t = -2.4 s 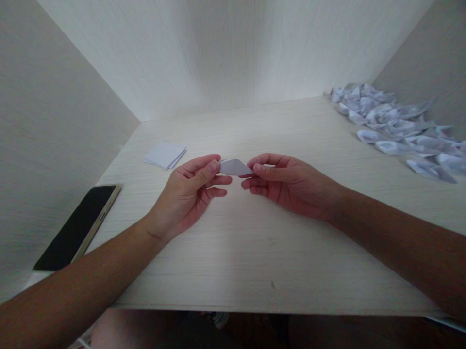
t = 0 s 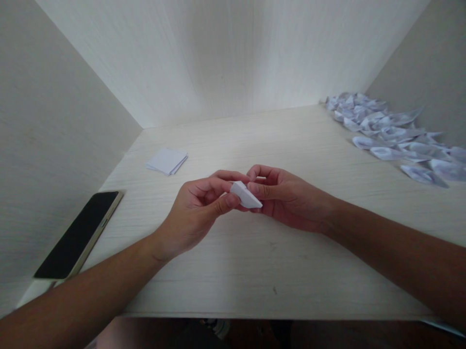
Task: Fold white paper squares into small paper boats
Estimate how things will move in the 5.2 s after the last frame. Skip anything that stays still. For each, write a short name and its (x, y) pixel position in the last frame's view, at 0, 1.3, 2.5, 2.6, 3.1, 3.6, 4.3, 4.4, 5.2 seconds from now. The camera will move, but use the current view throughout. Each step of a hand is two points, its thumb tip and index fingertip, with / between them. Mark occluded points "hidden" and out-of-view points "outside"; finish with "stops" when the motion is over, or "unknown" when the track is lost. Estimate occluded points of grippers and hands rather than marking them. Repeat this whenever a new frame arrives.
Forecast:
folded white paper: (245, 196) (237, 180) (241, 182) (240, 182) (240, 194) (240, 195) (239, 196) (240, 194) (240, 186)
left hand: (245, 195)/(246, 194) (238, 183)/(232, 175) (238, 186)/(232, 172) (239, 186)/(232, 175) (248, 198)/(238, 188) (242, 192)/(237, 180) (240, 189)/(236, 185) (240, 188)/(235, 184) (243, 192)/(233, 176)
right hand: (244, 186)/(251, 186) (238, 179)/(245, 190) (236, 195)/(246, 205) (237, 195)/(247, 205) (231, 192)/(241, 195) (232, 195)/(247, 199) (239, 192)/(248, 203) (239, 193)/(251, 206) (241, 197)/(253, 206)

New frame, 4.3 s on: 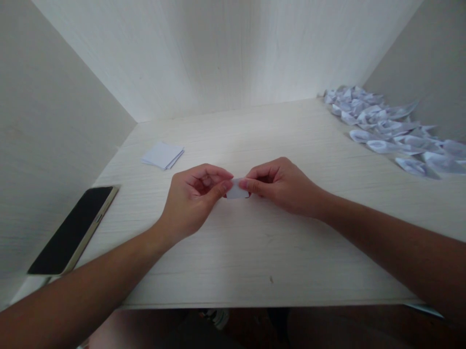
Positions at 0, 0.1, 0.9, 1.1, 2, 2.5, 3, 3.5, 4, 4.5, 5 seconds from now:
folded white paper: (237, 189) (237, 187) (237, 179) (238, 178) (239, 189) (239, 193) (240, 193) (241, 195) (239, 198) (241, 200) (243, 203)
left hand: (237, 182)/(233, 178) (238, 181)/(233, 177) (241, 184)/(230, 170) (243, 187)/(230, 171) (235, 185)/(233, 179) (237, 187)/(233, 185) (241, 192)/(237, 187) (240, 194)/(238, 195) (237, 200)/(238, 201) (232, 205)/(242, 208) (231, 213)/(253, 208)
right hand: (236, 185)/(246, 196) (236, 186)/(248, 199) (238, 190)/(251, 199) (240, 194)/(251, 202) (242, 186)/(237, 180) (243, 189)/(238, 186) (241, 189)/(243, 192) (243, 192)/(245, 195) (240, 198)/(243, 201) (252, 202)/(242, 207) (252, 210)/(254, 219)

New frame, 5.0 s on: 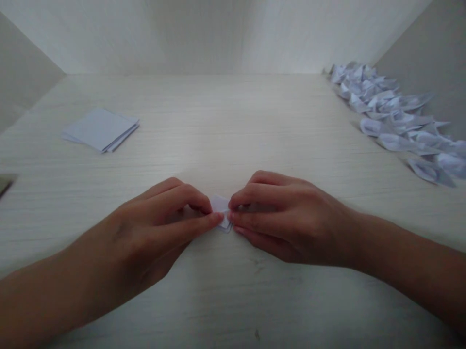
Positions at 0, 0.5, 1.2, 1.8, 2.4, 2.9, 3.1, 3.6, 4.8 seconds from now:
folded white paper: (222, 212) (217, 211) (215, 214) (213, 206) (219, 212) (220, 216) stops
left hand: (203, 228)/(237, 224) (199, 217)/(211, 222) (201, 215)/(213, 212) (195, 208)/(216, 198) (200, 221)/(216, 226) (201, 223)/(215, 231) (207, 226)/(212, 233) (211, 237)/(213, 247) (222, 269)/(218, 237)
right hand: (236, 225)/(238, 234) (229, 224)/(225, 221) (225, 214)/(221, 222) (221, 213)/(216, 211) (230, 218)/(223, 223) (231, 223)/(222, 236) (230, 224)/(222, 236) (237, 236)/(232, 245) unknown

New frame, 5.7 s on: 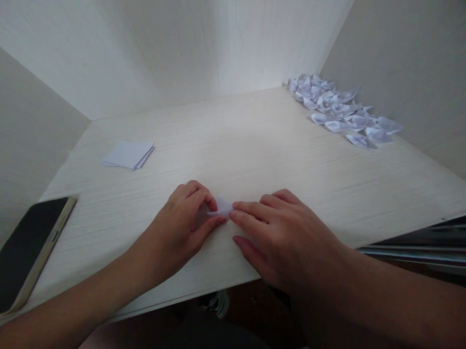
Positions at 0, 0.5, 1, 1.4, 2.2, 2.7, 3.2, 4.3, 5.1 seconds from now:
folded white paper: (221, 208) (230, 207) (223, 200) (222, 198) (224, 201) (223, 201) (227, 199) (224, 200) (223, 202)
left hand: (220, 210)/(215, 212) (229, 216)/(228, 208) (226, 209)/(226, 195) (226, 207)/(222, 193) (226, 206)/(229, 196) (226, 207)/(228, 197) (224, 205)/(219, 194) (220, 200)/(222, 195) (226, 206)/(222, 192)
right hand: (238, 233)/(228, 218) (232, 210)/(225, 206) (230, 204)/(217, 193) (229, 203)/(217, 193) (228, 199)/(224, 200) (224, 200)/(222, 202) (227, 197)/(231, 198) (219, 203)/(228, 202) (219, 205)/(229, 204)

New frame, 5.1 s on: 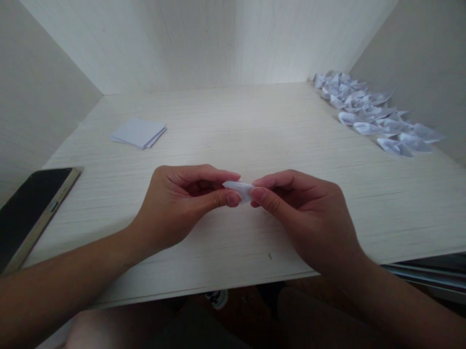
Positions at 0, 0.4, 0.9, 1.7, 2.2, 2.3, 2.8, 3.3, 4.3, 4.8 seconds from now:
folded white paper: (242, 191) (242, 193) (243, 197) (243, 198) (239, 195) (238, 195) (236, 199) (236, 198) (248, 192) (240, 180)
left hand: (244, 196)/(243, 180) (248, 199)/(242, 185) (246, 200)/(242, 192) (245, 199)/(244, 200) (240, 199)/(244, 198) (240, 200)/(244, 201) (236, 201)/(240, 204) (242, 189)/(235, 197) (246, 187)/(241, 186) (236, 170)/(234, 172)
right hand: (240, 193)/(251, 194) (241, 194)/(253, 197) (243, 197)/(252, 198) (243, 201)/(249, 201) (246, 196)/(246, 201) (245, 198)/(243, 201) (238, 204)/(235, 207) (248, 197)/(246, 210) (253, 196)/(251, 191) (248, 182)/(247, 180)

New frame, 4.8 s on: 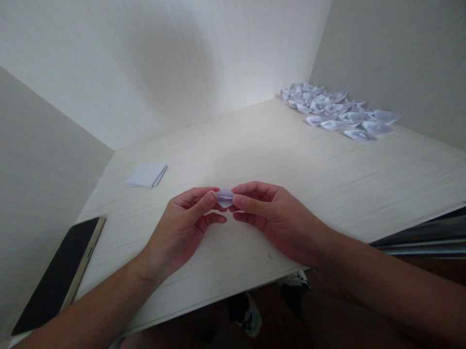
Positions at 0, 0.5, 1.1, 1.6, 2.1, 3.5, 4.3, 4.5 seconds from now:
folded white paper: (225, 198) (224, 199) (223, 203) (224, 200) (226, 205) (230, 209) (221, 199) (215, 196)
left hand: (220, 191)/(222, 192) (220, 194)/(221, 192) (217, 202)/(218, 193) (221, 203)/(218, 191) (221, 211)/(219, 196) (232, 211)/(230, 205) (222, 200)/(217, 193) (219, 196)/(213, 189)
right hand: (228, 199)/(231, 197) (225, 197)/(228, 196) (233, 201)/(234, 194) (231, 200)/(233, 193) (231, 207)/(232, 198) (232, 211)/(231, 210) (223, 196)/(225, 202) (219, 194)/(226, 202)

